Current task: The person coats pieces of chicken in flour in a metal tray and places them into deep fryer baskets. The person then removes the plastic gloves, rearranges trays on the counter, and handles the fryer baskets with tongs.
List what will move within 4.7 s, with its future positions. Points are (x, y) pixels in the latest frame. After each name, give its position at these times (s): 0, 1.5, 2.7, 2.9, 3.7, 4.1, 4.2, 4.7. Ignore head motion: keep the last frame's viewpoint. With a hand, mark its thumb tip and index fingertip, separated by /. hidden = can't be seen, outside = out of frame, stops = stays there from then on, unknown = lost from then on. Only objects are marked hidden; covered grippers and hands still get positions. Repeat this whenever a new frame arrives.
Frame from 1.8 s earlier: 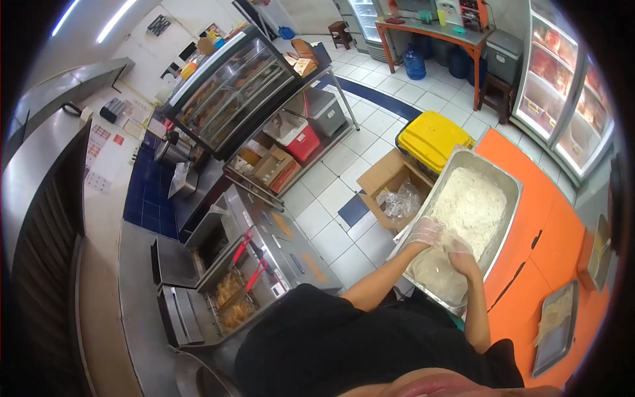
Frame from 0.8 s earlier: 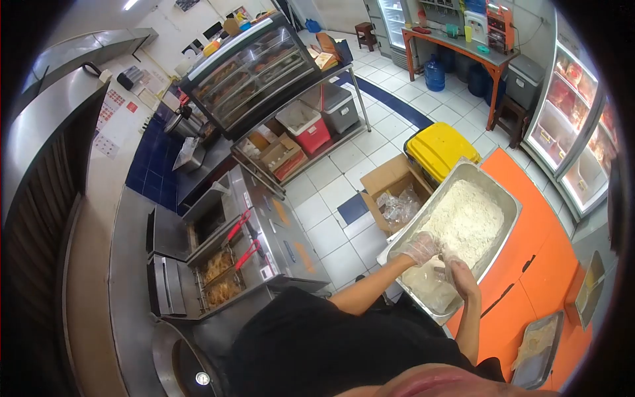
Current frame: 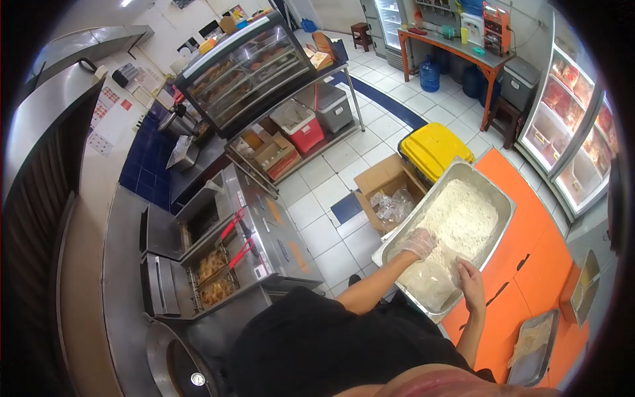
deep metal tray of flour: (450, 236) (450, 236) (450, 236) (450, 236) (454, 264) (430, 338) (419, 360) outside
left hand: (433, 240)/(429, 244) (445, 248)/(442, 230) (422, 223)/(431, 223) (415, 221)/(413, 212) (422, 226)/(422, 228) (444, 294)/(445, 294) (444, 323)/(447, 319) outside/(445, 388)
right hand: (459, 266)/(456, 261) (457, 252)/(452, 256) (469, 234)/(469, 237) (474, 234)/(478, 233) (453, 306)/(450, 314) (392, 366)/(390, 367) (378, 380)/(377, 380) outside

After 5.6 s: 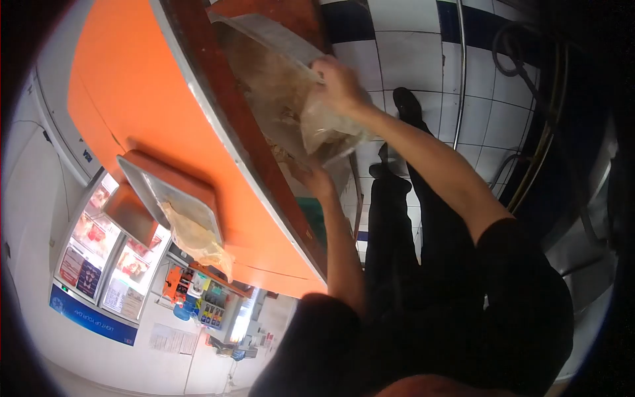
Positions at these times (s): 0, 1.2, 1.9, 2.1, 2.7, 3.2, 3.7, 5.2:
shallow metal tray: (171, 201) (171, 201) (168, 229) (165, 251) (134, 218) (123, 256) outside hidden
stained plastic bag: (196, 238) (198, 238) (182, 301) (172, 341) outside (365, 377) (353, 353) hidden
left hand: (311, 157)/(293, 156) (219, 269)/(224, 258) (174, 336)/(176, 323) (168, 374)/(169, 360) outside (355, 386)/(359, 377) (349, 380)/(349, 375) (421, 348)/(419, 344)
right hand: (318, 81)/(318, 72) (317, 20)/(327, 14) (148, 184)/(138, 165) (119, 187)/(112, 173) (98, 200)/(95, 184) (102, 262)/(91, 252) (354, 362)/(348, 360) (414, 345)/(412, 343)

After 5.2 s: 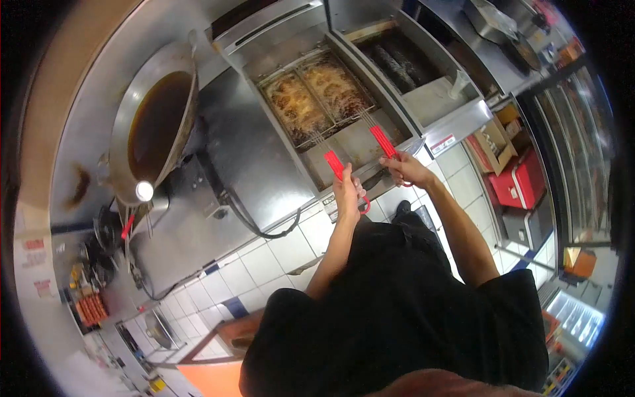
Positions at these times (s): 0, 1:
red-handled fryer basket: (296, 107) (305, 98)
red-handled fryer basket: (335, 89) (346, 77)

